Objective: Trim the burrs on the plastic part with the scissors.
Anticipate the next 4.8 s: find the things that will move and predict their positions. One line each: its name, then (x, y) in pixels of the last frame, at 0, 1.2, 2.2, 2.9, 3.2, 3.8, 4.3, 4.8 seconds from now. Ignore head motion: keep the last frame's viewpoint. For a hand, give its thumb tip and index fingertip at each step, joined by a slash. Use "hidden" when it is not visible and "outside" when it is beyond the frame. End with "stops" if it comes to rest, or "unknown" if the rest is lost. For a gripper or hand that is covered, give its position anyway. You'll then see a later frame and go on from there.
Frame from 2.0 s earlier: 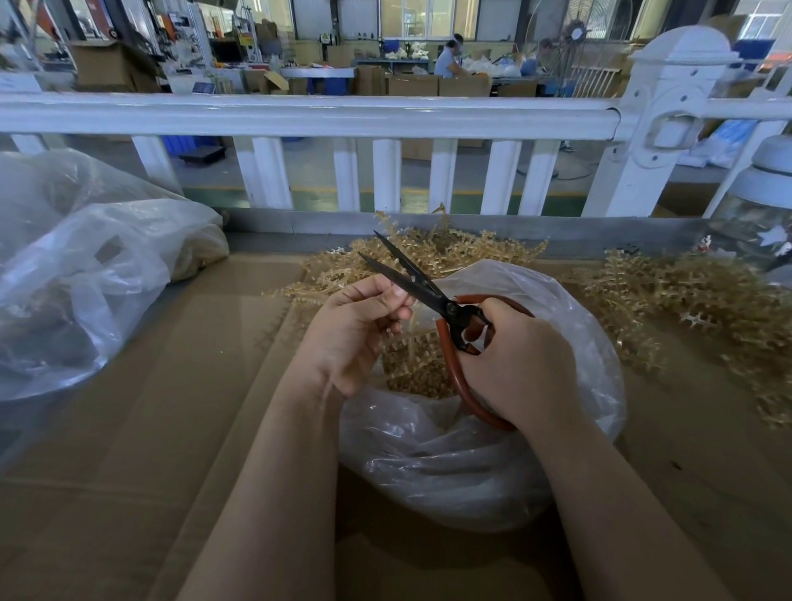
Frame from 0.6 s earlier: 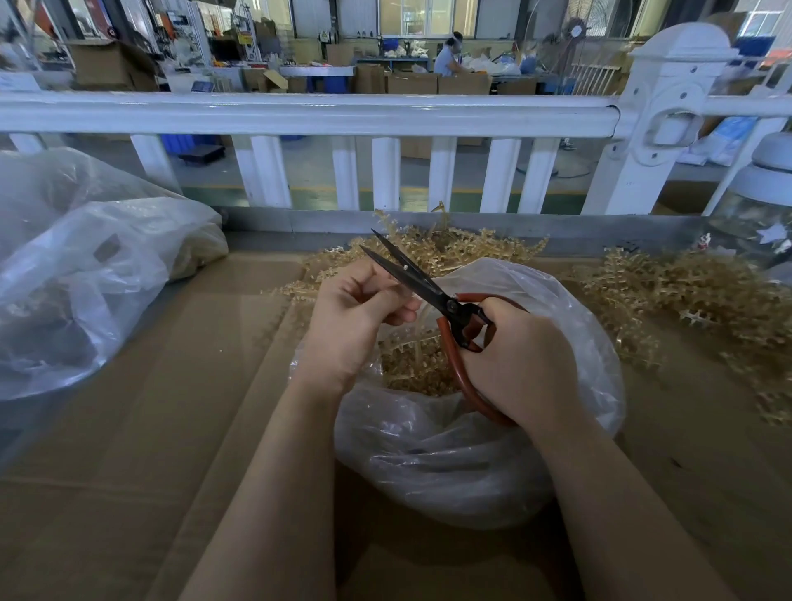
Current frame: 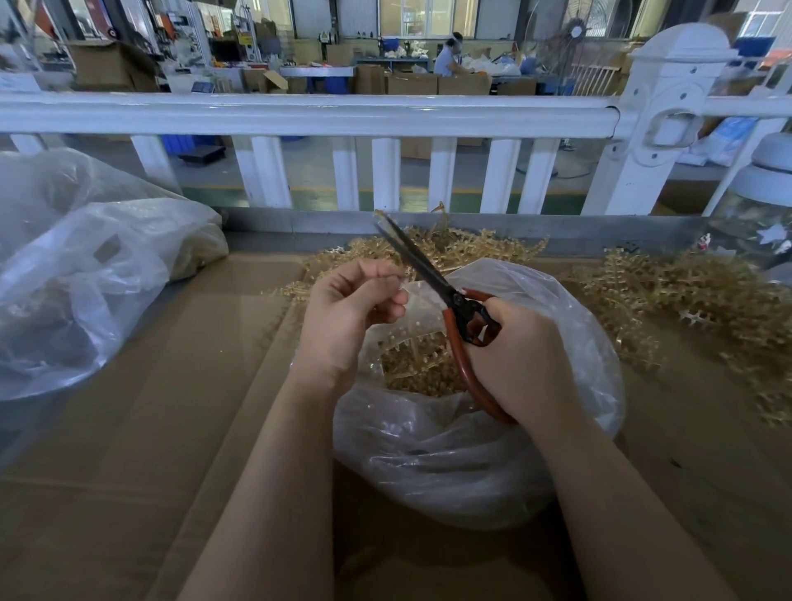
red-handled scissors: (458, 304) (529, 259) (490, 264) (490, 264) (481, 268) (447, 312) (436, 318) (444, 316)
gold plastic leaf sprig: (423, 278) (463, 282) (440, 277) (424, 274) (394, 262) (383, 274) (376, 274) (376, 276)
left hand: (393, 287)/(400, 284) (457, 310)/(451, 322) (443, 318)/(450, 313) (444, 309)/(442, 315) (410, 285)/(414, 299) (394, 289)/(402, 297) (392, 295)/(406, 305) (387, 292)/(396, 301)
right hand: (447, 316)/(472, 345) (483, 280)/(482, 287) (449, 310)/(457, 299) (449, 302)/(454, 303) (444, 301)/(459, 304) (421, 350)/(451, 327) (408, 362)/(444, 335) (418, 354)/(451, 332)

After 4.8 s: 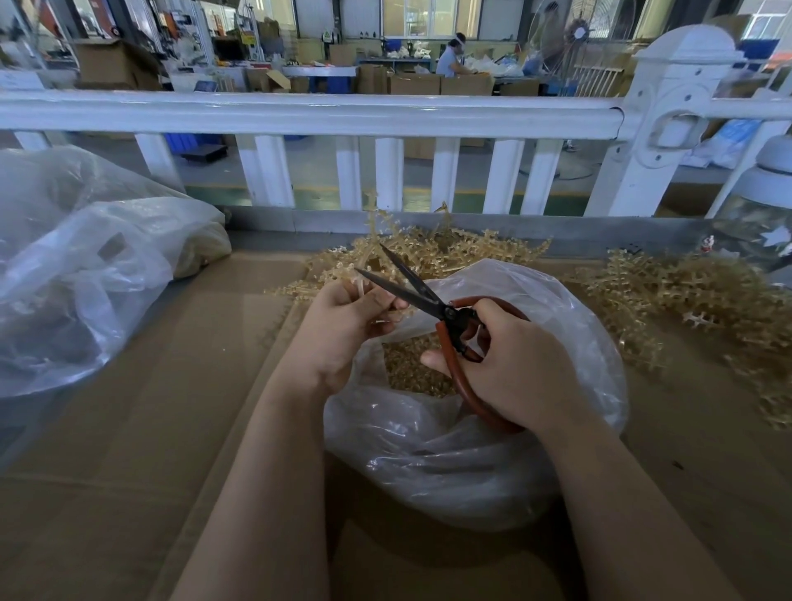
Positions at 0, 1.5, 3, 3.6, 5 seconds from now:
red-handled scissors: (449, 315) (444, 322) (446, 323) (444, 320) (465, 283)
gold plastic leaf sprig: (381, 275) (376, 282) (380, 282) (381, 282) (427, 289)
left hand: (392, 291)/(401, 299) (380, 301)/(392, 300) (391, 307)/(397, 306) (394, 303)/(405, 310) (425, 296)/(423, 308)
right hand: (423, 352)/(455, 331) (418, 354)/(464, 336) (422, 353)/(456, 340) (425, 352)/(456, 341) (440, 311)/(449, 323)

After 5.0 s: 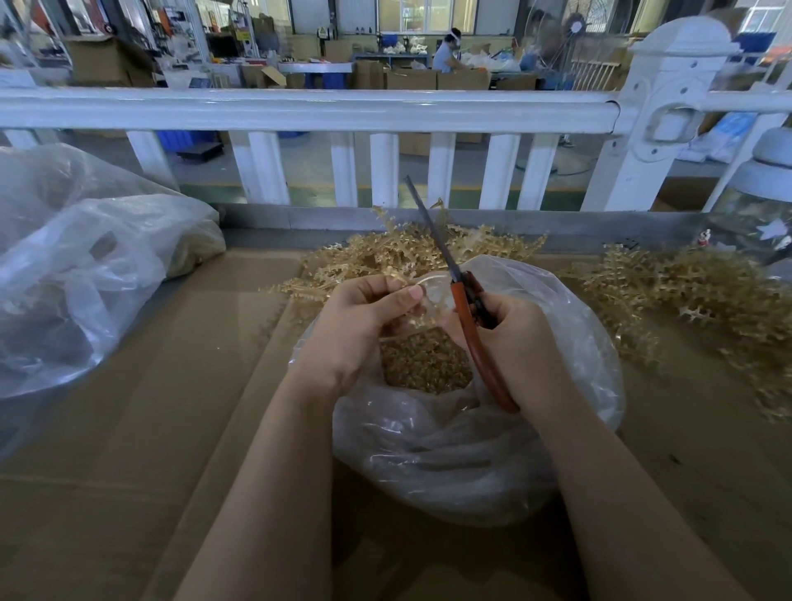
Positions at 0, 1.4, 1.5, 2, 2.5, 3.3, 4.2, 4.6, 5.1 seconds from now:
red-handled scissors: (459, 279) (444, 314) (446, 313) (447, 307) (446, 314) (443, 321) (474, 274) stops
gold plastic leaf sprig: (421, 285) (398, 273) (403, 277) (415, 276) (412, 278) (372, 258) (450, 299) (448, 303) (449, 310)
left hand: (419, 292)/(417, 304) (385, 276)/(392, 286) (392, 282)/(399, 296) (403, 284)/(410, 298) (401, 287)/(407, 307) (351, 267)/(359, 279) (445, 319)/(448, 321) (442, 308)/(438, 310) (435, 312)/(444, 322)
right hand: (434, 307)/(443, 319) (421, 346)/(458, 351) (421, 344)/(458, 348) (424, 335)/(448, 324) (429, 343)/(445, 341) (423, 352)/(455, 353) (448, 303)/(451, 313) (445, 304)/(451, 313) (444, 318)/(447, 326)

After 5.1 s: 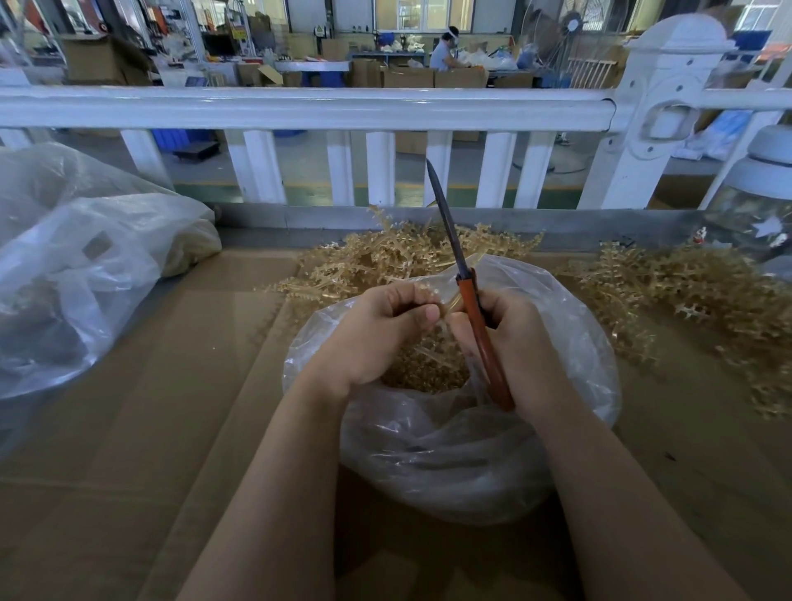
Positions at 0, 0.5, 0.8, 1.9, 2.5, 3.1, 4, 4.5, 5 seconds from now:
red-handled scissors: (465, 276) (469, 280) (467, 275) (446, 314) (450, 308) (450, 303) (445, 312) (445, 315) (452, 303)
gold plastic leaf sprig: (445, 309) (442, 317) (434, 309) (391, 255) (411, 275) (415, 275) (387, 251) (316, 246) (402, 286)
left hand: (432, 311)/(440, 321) (431, 316)/(438, 334) (425, 305)/(433, 317) (364, 265)/(375, 262) (391, 281)/(404, 279) (398, 279)/(408, 284) (367, 261)/(380, 264) (307, 248)/(320, 255) (396, 284)/(406, 284)
right hand: (441, 317)/(444, 325) (444, 323)/(447, 333) (438, 309)/(439, 316) (425, 342)/(445, 327) (426, 337)/(445, 321) (421, 332)/(451, 317) (421, 341)/(446, 330) (422, 345)/(452, 336) (427, 333)/(466, 325)

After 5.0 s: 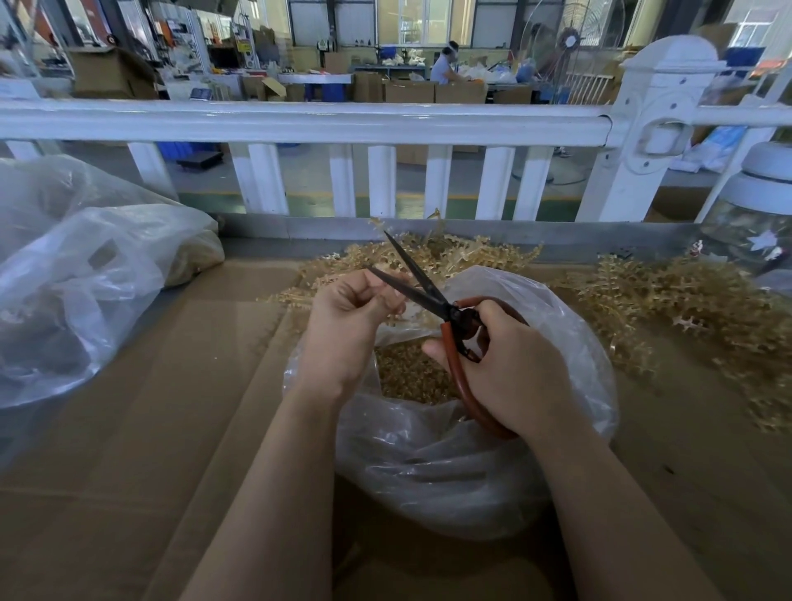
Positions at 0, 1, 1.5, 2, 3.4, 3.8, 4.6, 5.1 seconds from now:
red-handled scissors: (452, 315) (454, 313) (454, 313) (452, 315) (450, 314) (445, 303) (504, 272) (483, 279)
gold plastic leaf sprig: (402, 297) (418, 302) (419, 303) (415, 304) (417, 305) (429, 306) (443, 301) (438, 306)
left hand: (397, 296)/(406, 296) (408, 296)/(417, 291) (411, 297)/(419, 288) (398, 290)/(412, 289) (397, 293)/(411, 292) (418, 299)/(430, 304) (431, 307)/(435, 319) (441, 322)/(442, 325)
right hand: (426, 344)/(465, 336) (427, 341)/(470, 343) (425, 340)/(462, 333) (426, 343)/(455, 328) (422, 342)/(454, 329) (425, 336)/(434, 334) (468, 301)/(472, 320) (451, 310)/(452, 316)

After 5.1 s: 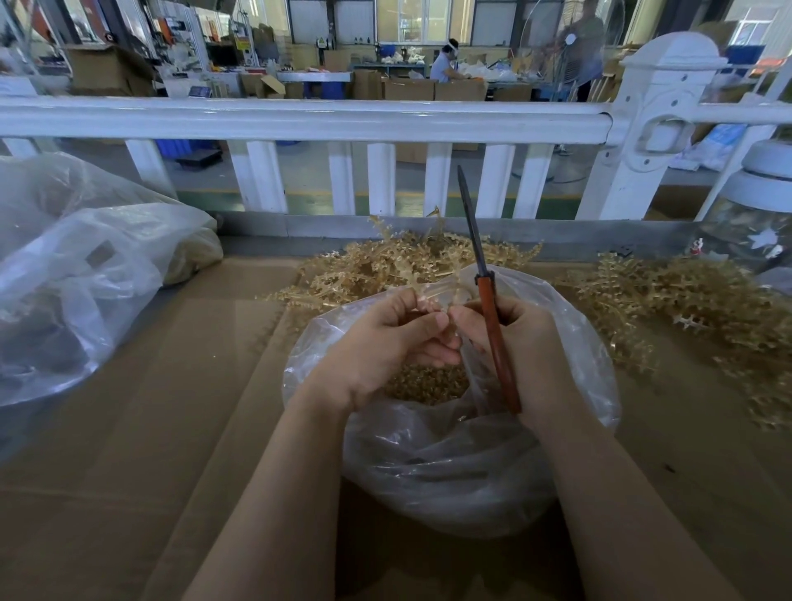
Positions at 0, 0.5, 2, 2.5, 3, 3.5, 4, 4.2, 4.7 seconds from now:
red-handled scissors: (484, 276) (476, 284) (448, 316) stops
gold plastic leaf sprig: (439, 304) (408, 266) (371, 260) (378, 264) (387, 267) (395, 274) (397, 275) (398, 275) (400, 280)
left hand: (442, 320)/(443, 323) (408, 298)/(413, 280) (393, 292)/(390, 277) (400, 299)/(407, 291) (399, 297)/(402, 289) (401, 307)/(407, 297) (380, 275)/(393, 283) (389, 277)/(400, 289) (390, 286)/(405, 302)
right hand: (452, 308)/(453, 314) (443, 311)/(465, 329) (423, 345)/(457, 340) (424, 339)/(460, 333) (420, 340)/(458, 335) (423, 340)/(462, 338) (421, 342)/(466, 344) (423, 338)/(466, 342) (422, 342)/(470, 337)

